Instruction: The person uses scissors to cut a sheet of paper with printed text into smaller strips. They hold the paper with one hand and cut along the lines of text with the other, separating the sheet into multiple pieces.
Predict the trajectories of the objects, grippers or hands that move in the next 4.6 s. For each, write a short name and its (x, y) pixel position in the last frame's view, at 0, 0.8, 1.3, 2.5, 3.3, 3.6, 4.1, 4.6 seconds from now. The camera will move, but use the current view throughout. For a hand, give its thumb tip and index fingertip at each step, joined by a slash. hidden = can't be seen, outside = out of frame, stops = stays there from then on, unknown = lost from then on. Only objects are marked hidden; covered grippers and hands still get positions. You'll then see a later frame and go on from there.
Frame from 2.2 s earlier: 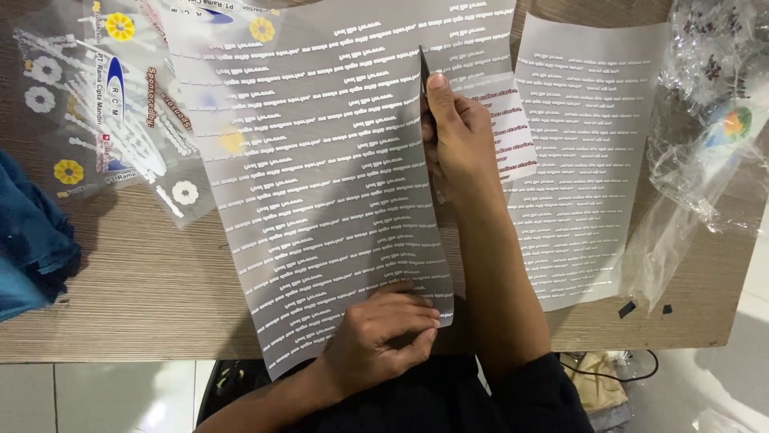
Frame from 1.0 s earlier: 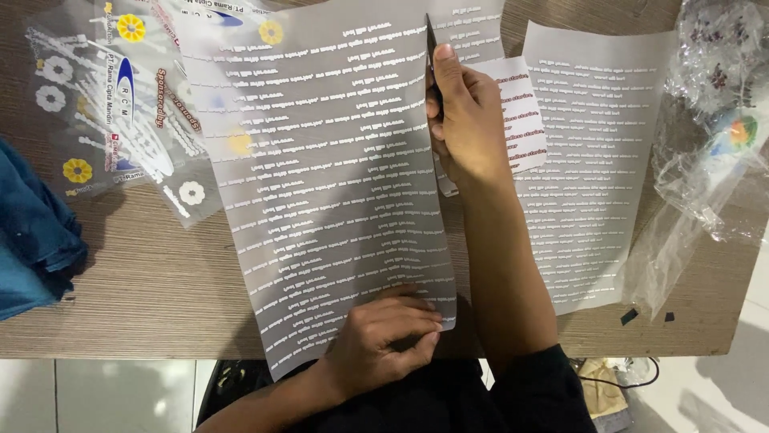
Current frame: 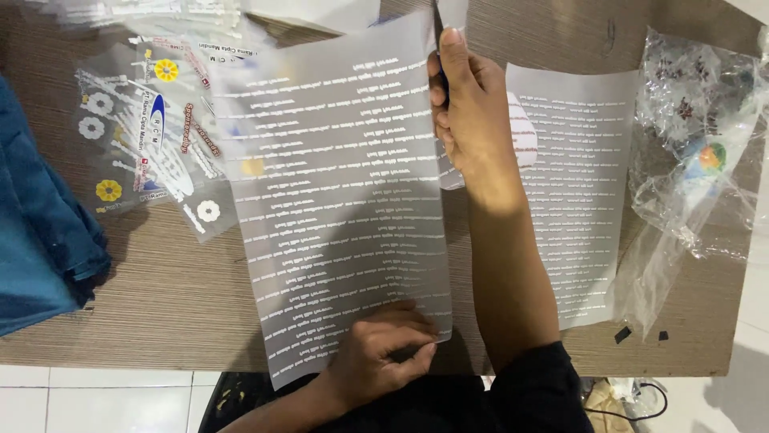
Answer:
small blue-handled scissors: (440, 38) (592, 168) (571, 204) (523, 288) (442, 332) stops
wide translucent sheet with printed text: (339, 202) (351, 212) (356, 223) (372, 176) (384, 191) stops
narrow translucent strip with printed text: (505, 106) (485, 139) (498, 145) (594, 202) stops
left hand: (438, 347)/(435, 347) (443, 355)/(442, 349) (456, 359)/(454, 354) (416, 337)/(408, 318) (431, 326)/(423, 308) (429, 323)/(424, 309) (434, 320)/(428, 310) (428, 310)/(431, 314)
right hand: (452, 26)/(431, 74) (558, 170)/(562, 168) (544, 194)/(548, 208) (534, 288)/(497, 304) (447, 330)/(452, 367) stops

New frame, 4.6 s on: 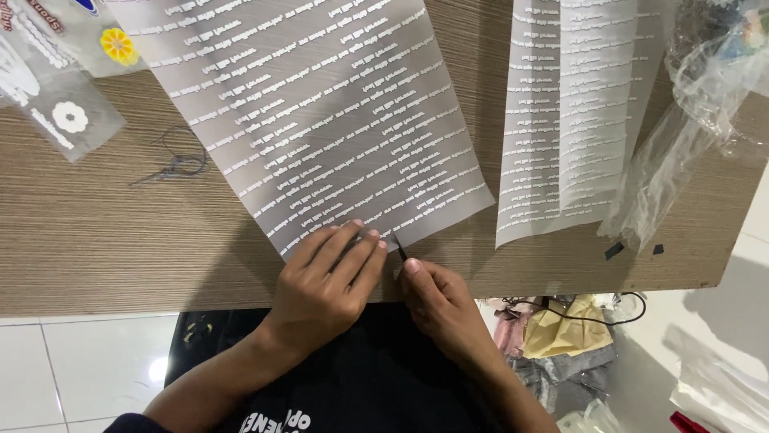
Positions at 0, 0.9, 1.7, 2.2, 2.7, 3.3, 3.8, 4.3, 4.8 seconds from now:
small blue-handled scissors: (404, 257) (406, 256) (486, 286) (494, 238) (513, 204) (512, 197) (557, 197) (584, 191) (657, 215)
wide translucent sheet with printed text: (318, 82) (316, 99) (304, 89) (297, 80) (282, 101) (279, 98) (286, 85) stops
narrow translucent strip with printed text: (597, 75) (597, 75) (597, 75) (597, 75) (597, 75) (597, 75) (597, 75) (629, 53) (629, 84)
left hand: (379, 239)/(382, 244) (240, 232)/(258, 213) (296, 244)/(318, 244) (278, 250)/(291, 246) (258, 190)/(260, 185) (256, 187)/(258, 185) (237, 173)/(235, 178) (228, 170)/(223, 179) (230, 171)/(225, 172)
right hand: (409, 260)/(419, 298) (411, 260)/(420, 299) (455, 294)/(469, 296) (463, 247)/(488, 201) (470, 200)/(481, 203) (475, 189)/(482, 193) (531, 190)/(508, 197) (563, 179)/(580, 173) (627, 200)/(616, 202)

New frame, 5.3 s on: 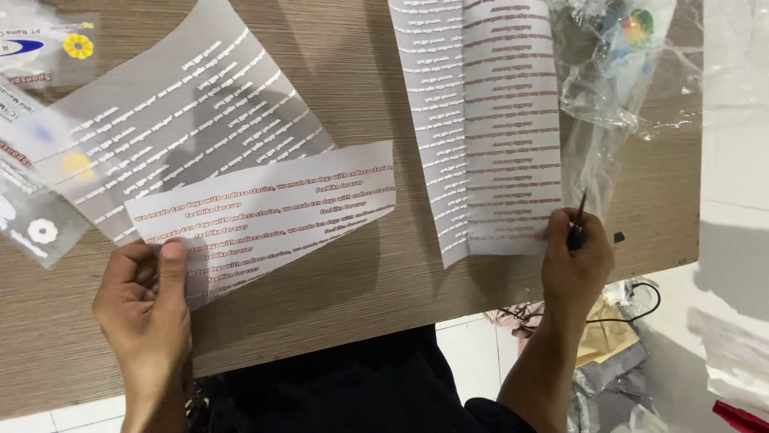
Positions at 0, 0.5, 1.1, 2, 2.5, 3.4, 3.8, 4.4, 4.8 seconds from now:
small blue-handled scissors: (578, 224) (583, 224) (490, 240) (483, 230) (460, 240) (436, 252) (423, 258) (416, 316) (401, 340)
wide translucent sheet with printed text: (214, 162) (211, 163) (213, 166) (203, 173) (199, 171) (211, 180) (217, 179) (227, 217) (225, 211)
narrow translucent strip with printed text: (512, 111) (506, 111) (462, 128) stops
left hand: (176, 245)/(172, 250) (179, 247)/(175, 248) (173, 249)/(175, 251) (165, 261)/(167, 248) (165, 262)/(170, 252) (175, 276)/(179, 276) (197, 300)/(190, 290) (290, 351)/(303, 336) (323, 340)/(336, 334)
right hand: (562, 212)/(555, 217) (553, 214)/(543, 221) (475, 242)/(470, 263) (458, 224)/(444, 229) (432, 234)/(427, 233) (423, 257)/(400, 254) (417, 268)/(392, 271) (417, 301)/(410, 337) (406, 331)/(399, 364)

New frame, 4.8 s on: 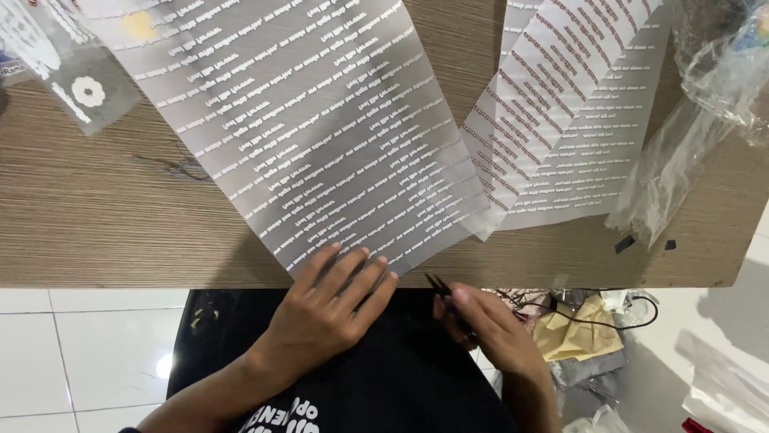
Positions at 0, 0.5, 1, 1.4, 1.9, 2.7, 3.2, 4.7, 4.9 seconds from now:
small blue-handled scissors: (447, 297) (429, 280) (423, 285) (422, 279) (422, 274) (423, 274) (425, 276) (412, 256) (410, 252)
right hand: (456, 289)/(438, 320) (438, 277)/(432, 312) (431, 284)/(429, 315) (430, 278)/(427, 312) (428, 277)/(438, 313) (428, 275)/(437, 314) (432, 276)/(425, 315) (417, 259)/(433, 292) (415, 254)/(433, 290)

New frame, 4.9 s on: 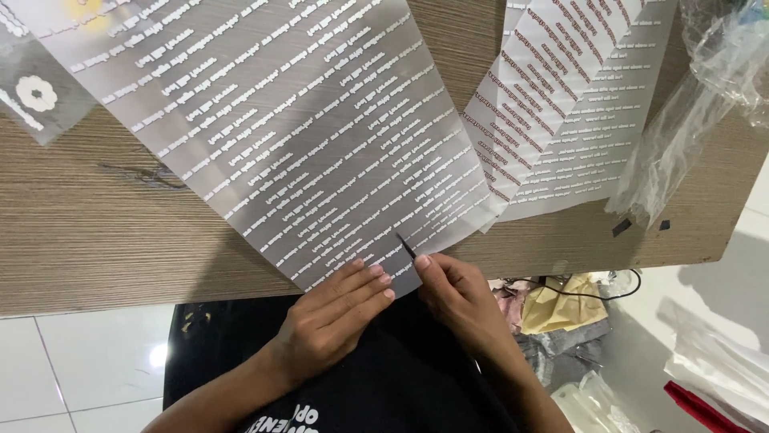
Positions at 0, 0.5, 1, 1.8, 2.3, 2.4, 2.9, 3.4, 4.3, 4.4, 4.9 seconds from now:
small blue-handled scissors: (412, 255) (408, 247) (402, 239) (398, 234) (392, 227) (393, 225) (389, 218) (386, 215) (438, 258) (509, 292) (442, 226)
wide translucent sheet with printed text: (288, 113) (288, 113) (287, 112) (290, 110) (283, 107) (281, 106) (276, 103) (287, 95) (342, 86) (327, 88) (319, 98)
left hand: (379, 300)/(394, 292) (381, 298)/(393, 292) (380, 301)/(390, 294) (374, 301)/(390, 297) (370, 303)/(386, 299) (370, 303)/(386, 299) (367, 305)/(380, 303) (366, 312)/(378, 308) (367, 327)/(370, 305) (362, 353)/(364, 305) (368, 319)/(359, 234)
right hand: (418, 257)/(438, 293) (414, 250)/(432, 286) (408, 242)/(431, 279) (404, 236)/(427, 272) (401, 231)/(420, 269) (400, 229)/(420, 268) (394, 225)/(410, 263) (394, 221)/(418, 259) (454, 265)/(457, 297) (481, 287)/(469, 283) (427, 236)/(417, 236)

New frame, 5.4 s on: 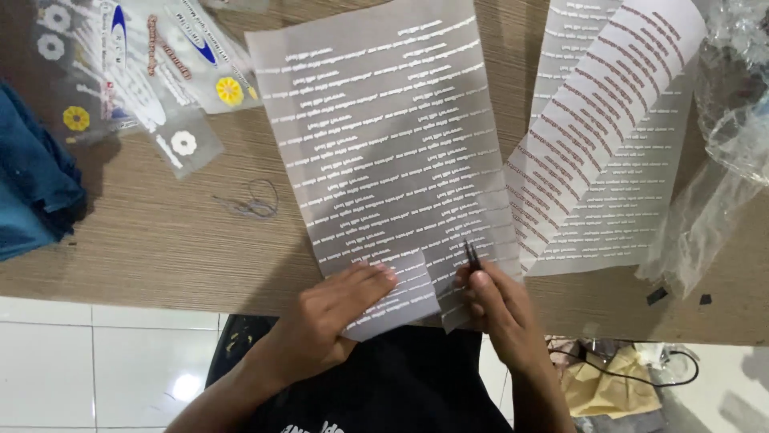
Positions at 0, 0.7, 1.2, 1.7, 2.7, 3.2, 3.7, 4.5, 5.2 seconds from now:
small blue-handled scissors: (473, 262) (441, 274) (438, 267) (435, 261) (432, 254) (431, 248) (429, 244) (422, 227) (419, 217)
left hand: (342, 320)/(391, 281) (383, 330)/(408, 297) (354, 328)/(415, 309) (357, 323)/(415, 314) (356, 327)/(415, 315) (355, 327)/(416, 317) stops
right hand: (475, 275)/(452, 288) (446, 276)/(458, 311) (443, 273)/(456, 307) (440, 268)/(459, 300) (438, 260)/(451, 296) (436, 254)/(454, 290) (433, 249)/(450, 285) (428, 232)/(442, 270) (424, 221)/(439, 263)

